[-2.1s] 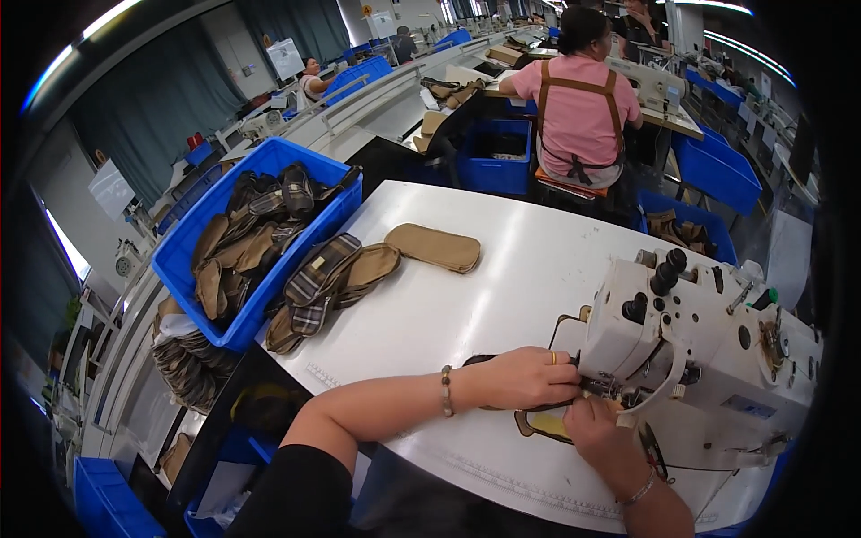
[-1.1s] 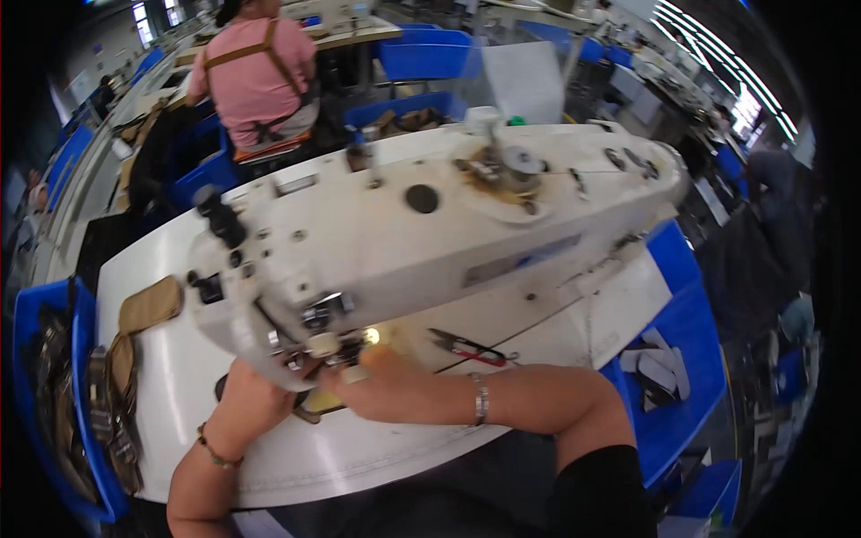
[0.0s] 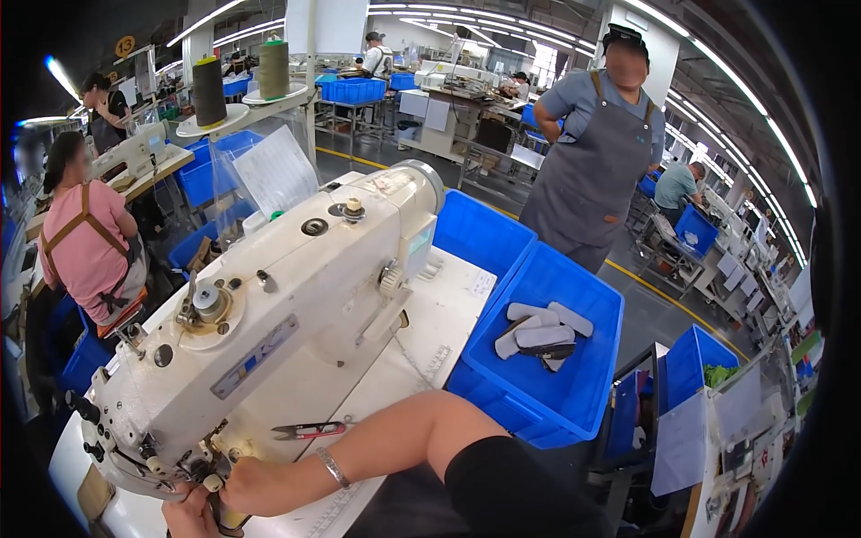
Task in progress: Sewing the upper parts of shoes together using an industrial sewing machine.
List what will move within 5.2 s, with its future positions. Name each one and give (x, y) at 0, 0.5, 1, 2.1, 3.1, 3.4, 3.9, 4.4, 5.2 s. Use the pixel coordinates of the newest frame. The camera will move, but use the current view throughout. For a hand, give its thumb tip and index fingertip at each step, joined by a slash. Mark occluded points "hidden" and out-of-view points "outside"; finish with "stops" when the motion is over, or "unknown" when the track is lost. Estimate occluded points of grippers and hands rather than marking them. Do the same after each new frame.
plaid and tan fabric piece: hidden (203, 513) (205, 511) (207, 522) (210, 522) (221, 515) (215, 536) outside (228, 535)
left hand: (206, 500)/(207, 482) (204, 499)/(210, 483) (205, 509)/(207, 490) (226, 507)/(224, 489) (230, 504)/(226, 484) (230, 500)/(223, 481) (211, 512)/(211, 488) (203, 506)/(207, 488) (204, 506)/(208, 488)
right hand: (246, 502)/(246, 495) (244, 506)/(246, 499) (247, 496)/(250, 489) (272, 498)/(241, 491) (272, 490)/(244, 484) (273, 487)/(250, 482) (252, 502)/(254, 496) (251, 496)/(250, 490) (246, 499)/(247, 493)

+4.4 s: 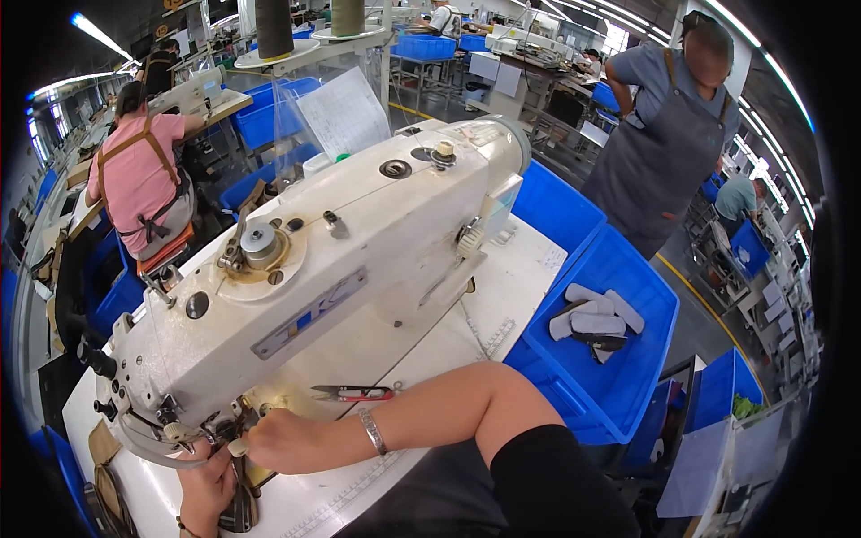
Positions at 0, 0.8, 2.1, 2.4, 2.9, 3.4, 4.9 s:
plaid and tan fabric piece: (238, 495) (243, 492) (236, 469) (239, 484) (250, 502) (264, 500) (275, 493)
left hand: (223, 459)/(231, 440) (224, 459)/(231, 440) (227, 451)/(230, 432) (232, 455)/(226, 440) (242, 458)/(241, 443) (245, 456)/(249, 436) (250, 451)/(249, 436)
right hand: (276, 453)/(276, 446) (270, 455)/(272, 449) (264, 452)/(266, 445) (263, 456)/(262, 448) (301, 463)/(289, 453) (316, 441)/(292, 435) (285, 449)/(284, 448)

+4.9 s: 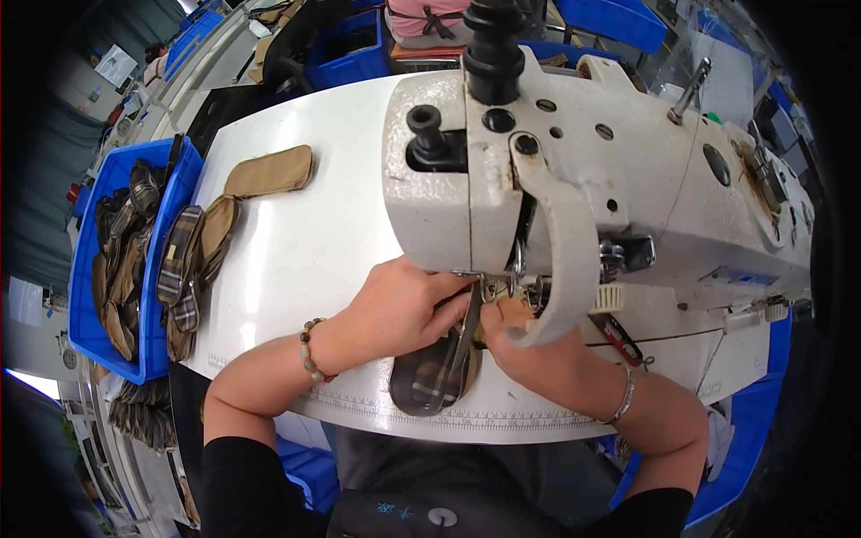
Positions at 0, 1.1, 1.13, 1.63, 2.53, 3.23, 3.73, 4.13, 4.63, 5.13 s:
plaid and tan fabric piece: (439, 355) (450, 356) (451, 353) (447, 362) (410, 316) (439, 328) (442, 322) (446, 309) stops
left hand: (460, 299)/(470, 283) (455, 316)/(479, 292) (455, 314)/(478, 290) (443, 345)/(453, 319) (380, 304)/(349, 316) (442, 309)/(453, 299) (444, 343)/(468, 323) (442, 333)/(457, 319) (436, 351)/(457, 331) (447, 364)/(467, 341)
right hand: (490, 321)/(489, 318) (500, 341)/(500, 333) (500, 338)/(500, 330) (474, 341)/(480, 339) (438, 363)/(443, 353) (464, 381)/(463, 370) (466, 382)/(459, 371) (474, 373)/(472, 368) (480, 382)/(485, 368) (476, 401)/(485, 387)

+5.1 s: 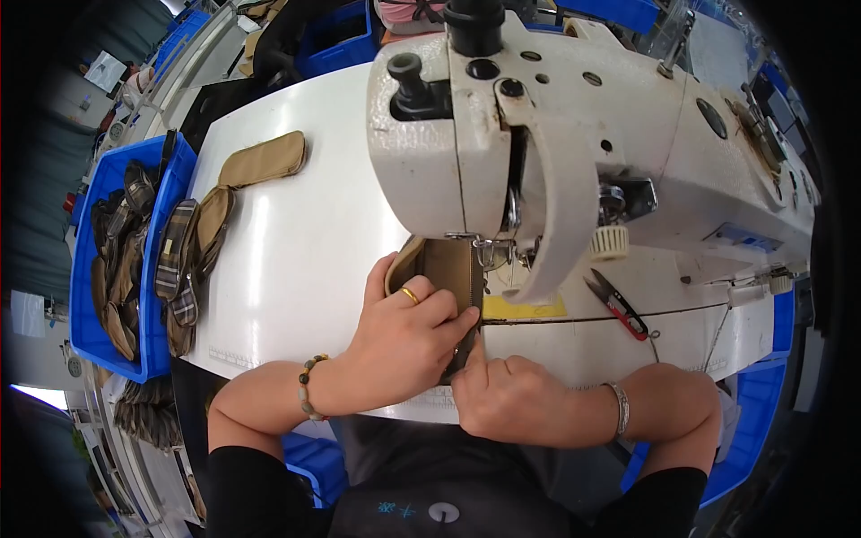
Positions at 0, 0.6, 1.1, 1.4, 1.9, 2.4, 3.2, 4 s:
plaid and tan fabric piece: (447, 289) (442, 271) (445, 262) (443, 260) (431, 239) (417, 232) (424, 247) (450, 282)
left hand: (447, 344)/(467, 320) (449, 309)/(469, 285) (453, 303)/(461, 296) (455, 305)/(465, 303) (455, 290)/(471, 270) (444, 301)/(462, 272) (454, 300)/(462, 281) (450, 281)/(464, 262)
right hand: (479, 382)/(487, 366) (483, 344)/(493, 343) (487, 346)/(484, 327) (486, 345)/(480, 323) (487, 323)/(479, 295) (490, 329)/(479, 299) (485, 329)/(477, 305) (486, 320)/(479, 299)

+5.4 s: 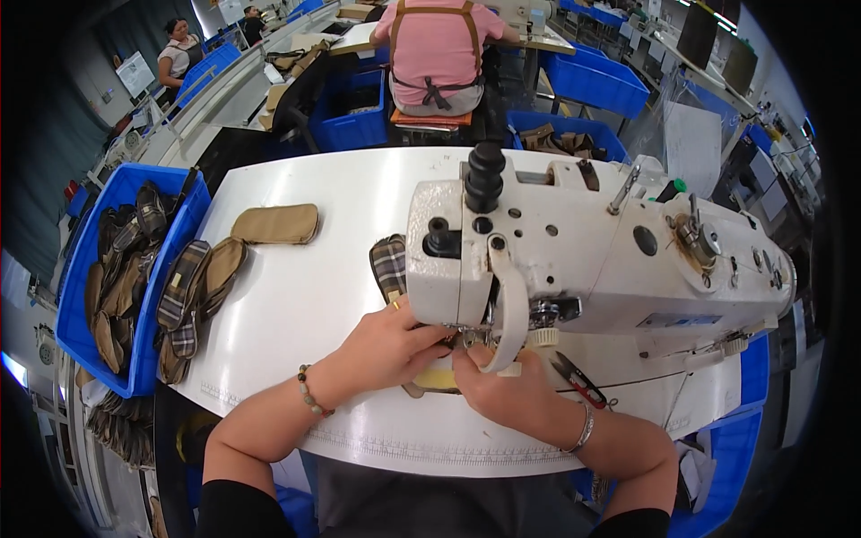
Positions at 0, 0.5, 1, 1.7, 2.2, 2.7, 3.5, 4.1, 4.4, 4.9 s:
plaid and tan fabric piece: (401, 289) (413, 282) (422, 276) (418, 286) (416, 291) (413, 292) (413, 295) (410, 296) (395, 293) (391, 297)
left hand: (431, 357)/(447, 334) (427, 345)/(445, 321) (440, 332)/(444, 323) (453, 318)/(448, 322) (442, 331)/(443, 323) (450, 313)/(441, 321) (450, 326)/(452, 320) (432, 360)/(458, 328) stops
right hand: (463, 368)/(466, 358) (473, 337)/(467, 324) (478, 338)/(473, 330) (481, 336)/(472, 327) (482, 336)/(470, 324) (481, 332)/(470, 317) (481, 330)/(474, 323) (480, 340)/(472, 328) (478, 358)/(469, 337) (476, 368)/(468, 345)

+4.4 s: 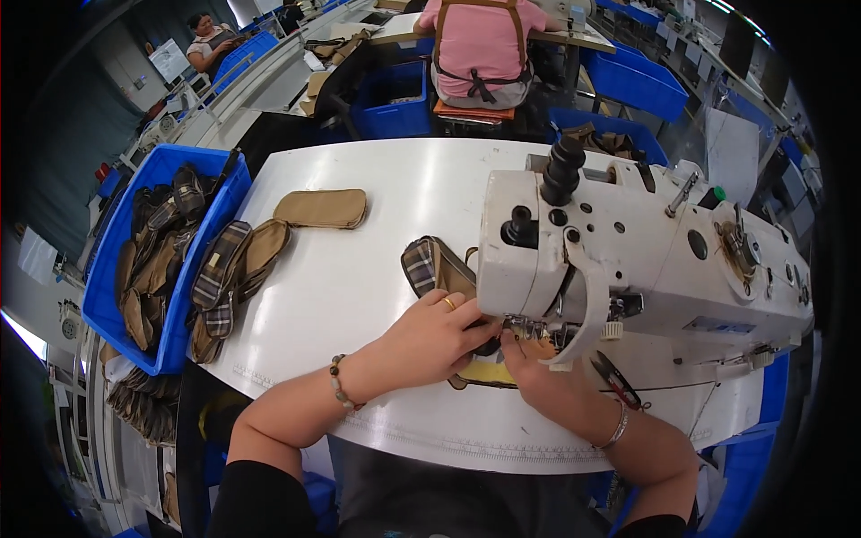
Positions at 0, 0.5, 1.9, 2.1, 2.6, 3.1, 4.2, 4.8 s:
plaid and tan fabric piece: (444, 284) (448, 286) (444, 291) (446, 282) (441, 288) (438, 287) (728, 501) (716, 513)
left hand: (465, 354)/(498, 326) (471, 353)/(496, 333) (472, 338)/(489, 324) (471, 345)/(490, 329) (475, 354)/(495, 332) (473, 344)/(489, 319) outside outside
right hand: (520, 355)/(514, 333) (517, 364)/(511, 341) (509, 351)/(502, 333) (514, 356)/(507, 339) (520, 350)/(515, 338) (521, 362)/(513, 346) (693, 519)/(705, 512) (485, 406)/(488, 399)

